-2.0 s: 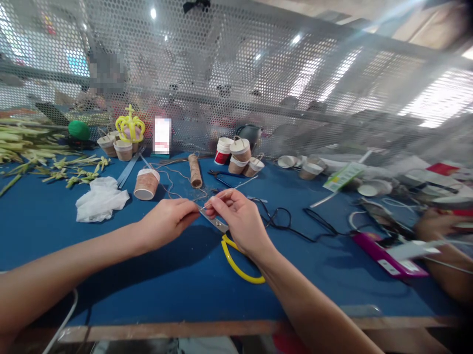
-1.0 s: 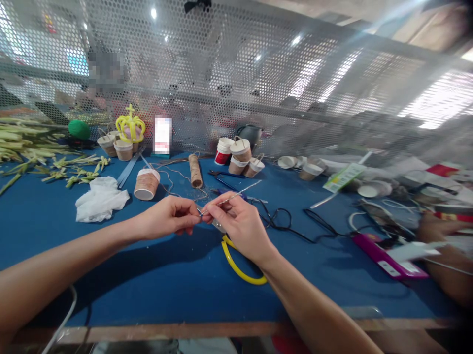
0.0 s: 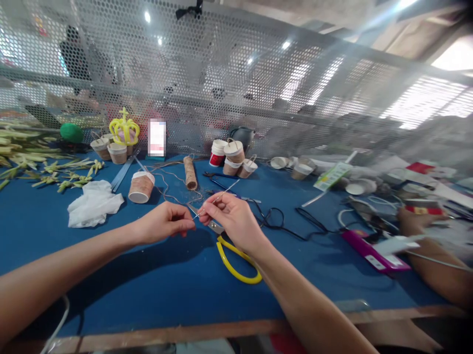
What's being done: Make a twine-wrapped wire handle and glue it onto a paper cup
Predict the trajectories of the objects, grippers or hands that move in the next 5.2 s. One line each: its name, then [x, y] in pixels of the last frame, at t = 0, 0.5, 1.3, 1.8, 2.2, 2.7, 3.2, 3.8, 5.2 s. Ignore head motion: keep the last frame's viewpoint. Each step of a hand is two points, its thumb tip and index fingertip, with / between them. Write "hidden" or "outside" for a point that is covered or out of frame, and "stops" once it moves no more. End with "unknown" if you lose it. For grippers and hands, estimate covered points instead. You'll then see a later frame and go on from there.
thin metal wire: [214, 202] [211, 205] [210, 204] [212, 200] [217, 200] [234, 200] [210, 222] [230, 195] [209, 216]
brown and white paper cup: [141, 187] [141, 187] [141, 187] [141, 187] [141, 187] [156, 189] [189, 222] [192, 211] [189, 201]
red and yellow scissors: [225, 241] [225, 241] [225, 241] [225, 241] [225, 241] [225, 241] [227, 244] [237, 237] [237, 237]
left hand: [197, 223]/[190, 231] [197, 219]/[195, 228] [196, 221]/[191, 230] [194, 210]/[192, 229] [191, 211]/[178, 222] [164, 196]/[158, 168] [185, 243]/[192, 209] [191, 228]/[191, 193] [151, 195]/[146, 194]
right hand: [202, 204]/[205, 206] [204, 199]/[208, 203] [213, 192]/[214, 198] [223, 184]/[224, 191] [226, 183]/[226, 189] [236, 178]/[234, 183] [208, 228]/[213, 225] [227, 179]/[217, 191] [216, 196]/[203, 204]

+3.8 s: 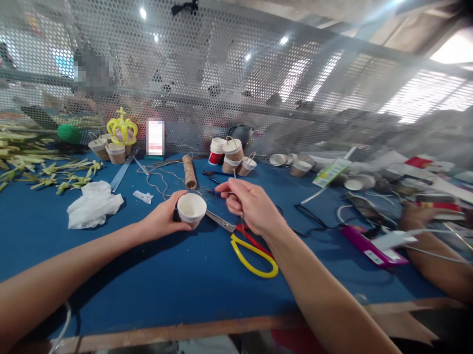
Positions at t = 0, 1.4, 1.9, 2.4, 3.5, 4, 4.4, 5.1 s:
thin metal wire: [229, 194] [209, 216] [216, 207] [197, 221] [178, 195] [179, 190] [180, 190] [183, 192]
brown and white paper cup: [191, 210] [187, 202] stops
blue hot glue gun: [234, 198] [234, 198] [234, 198] [234, 198] [245, 164] [245, 197] [246, 200] [244, 192]
left hand: [191, 227]/[190, 192] [151, 195]/[146, 194] unknown
right hand: [226, 179]/[216, 191] [215, 195]/[202, 204] [224, 185]/[211, 195] [205, 202]/[191, 207] [238, 177]/[240, 179] [224, 204]/[222, 209] [224, 208]/[225, 214] [225, 202]/[227, 215]

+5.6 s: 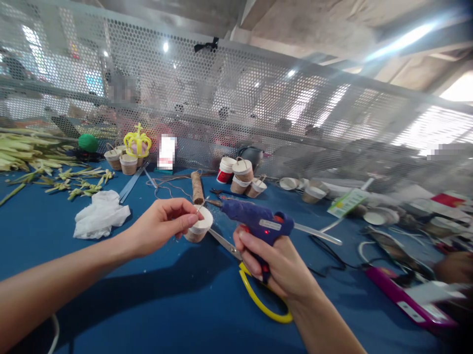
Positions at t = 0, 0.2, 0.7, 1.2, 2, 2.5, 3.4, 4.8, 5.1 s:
thin metal wire: [195, 213] [195, 214] [196, 215] [196, 215] [196, 215] [195, 213] [187, 204] [187, 206] [186, 201]
blue hot glue gun: [258, 218] [257, 217] [258, 217] [260, 216] [258, 216] [255, 215] [256, 209] [245, 221] [245, 221]
left hand: [201, 216]/[199, 223] [200, 216]/[200, 223] [202, 215]/[201, 223] [201, 216]/[200, 224] [200, 217]/[204, 224] [199, 215]/[202, 223] [195, 205]/[194, 210] [190, 207]/[192, 210] [189, 203]/[191, 206]
right hand: [238, 229]/[240, 245] [240, 228]/[242, 246] [239, 228]/[243, 245] [240, 227]/[244, 244] [240, 227]/[243, 244] [238, 228]/[241, 245] [244, 223]/[240, 228] [231, 202]/[233, 200] [221, 199]/[222, 195]

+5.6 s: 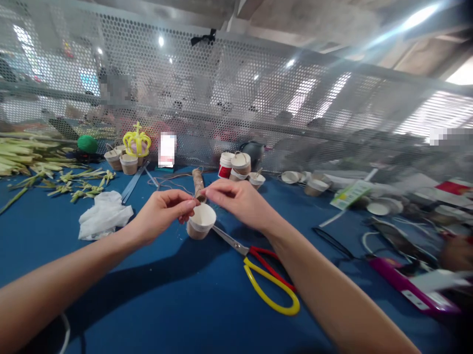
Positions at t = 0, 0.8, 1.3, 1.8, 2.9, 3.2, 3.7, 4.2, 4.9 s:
thin metal wire: [197, 200] [261, 218] [252, 223] [240, 234] [242, 240] [244, 241] [222, 244] [233, 243] [274, 258]
brown and white paper cup: [201, 222] [203, 224] [220, 242] stops
long jute twine strand: [176, 195] [176, 195] [176, 195] [184, 212] [180, 250] [174, 247] [176, 274] hidden hidden
short jute twine strand: hidden [164, 190] [164, 190] [164, 190] [164, 190] [164, 190] [164, 190] [178, 203] [150, 199]
left hand: [198, 204]/[197, 209] [197, 227]/[198, 229] [193, 209]/[195, 208] [172, 214]/[176, 216] [157, 234]/[165, 228] [149, 224]/[152, 223] [211, 236]/[202, 223] [180, 214]/[169, 212] [147, 168]/[142, 175]
right hand: [206, 192]/[202, 193] [267, 201]/[263, 201] [254, 208]/[249, 206] [241, 218]/[236, 217] [243, 219]/[238, 218] [243, 220]/[238, 220] [221, 233]/[215, 231] [232, 231]/[228, 234] [273, 249]/[273, 257]

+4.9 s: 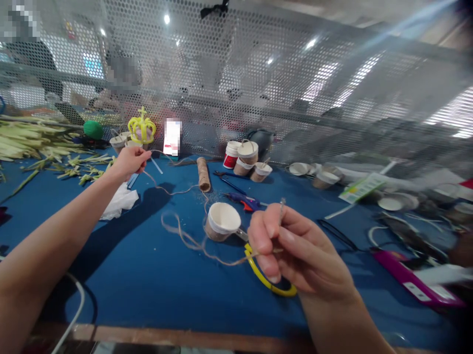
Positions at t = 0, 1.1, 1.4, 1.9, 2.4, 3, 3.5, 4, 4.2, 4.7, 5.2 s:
thin metal wire: [278, 236] [259, 227] [247, 237] [246, 231] [247, 230] [235, 229] [227, 210] [226, 210] [224, 212] [224, 213] [229, 218]
cardboard twine spool: [203, 174] [203, 174] [206, 174] [192, 174] [195, 174] [203, 174] stops
long jute twine strand: [200, 248] [211, 272] [209, 275] [215, 264] [208, 263] [198, 275] [190, 257] [185, 250] stops
short jute twine strand: [155, 183] [172, 175] [163, 177] stops
left hand: [152, 153]/[147, 160] [177, 169]/[174, 160] [206, 184]/[198, 177] [201, 170]/[191, 165] unknown
right hand: [278, 226]/[277, 236] [260, 218]/[257, 220] [245, 221]/[243, 224] [246, 219]/[245, 225] [245, 219]/[245, 226] [232, 207]/[231, 210] [227, 210]/[223, 209] [225, 210]/[223, 208] [223, 212]/[221, 210] [219, 214]/[217, 212] [216, 215]/[215, 219]

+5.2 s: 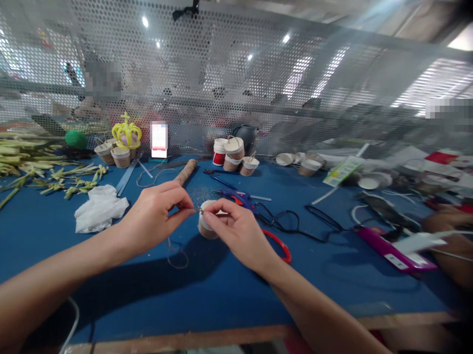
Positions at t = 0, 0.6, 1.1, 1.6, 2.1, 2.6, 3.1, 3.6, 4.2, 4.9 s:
thin metal wire: [216, 214] [216, 217] [210, 220] [209, 221] [213, 217] [210, 223] [209, 222] [210, 220] [207, 229] [214, 215]
long jute twine strand: [171, 251] [172, 250] [169, 251] [169, 251] [170, 251] [169, 252] [169, 252] [169, 255] [157, 268] [157, 263]
left hand: [192, 208]/[190, 212] [192, 211]/[190, 215] [191, 208]/[193, 213] [192, 209]/[194, 214] [194, 216]/[195, 220] [192, 215]/[193, 220] [191, 213]/[191, 220] [194, 218]/[193, 225] [192, 221]/[191, 228] [198, 216]/[194, 224]
right hand: [203, 214]/[203, 217] [203, 216]/[206, 223] [202, 219]/[206, 228] [203, 222]/[207, 232] [207, 217]/[210, 225] [205, 220]/[208, 231] [205, 221]/[209, 231] [206, 218]/[209, 229] [204, 228]/[208, 240] [206, 216]/[210, 224]

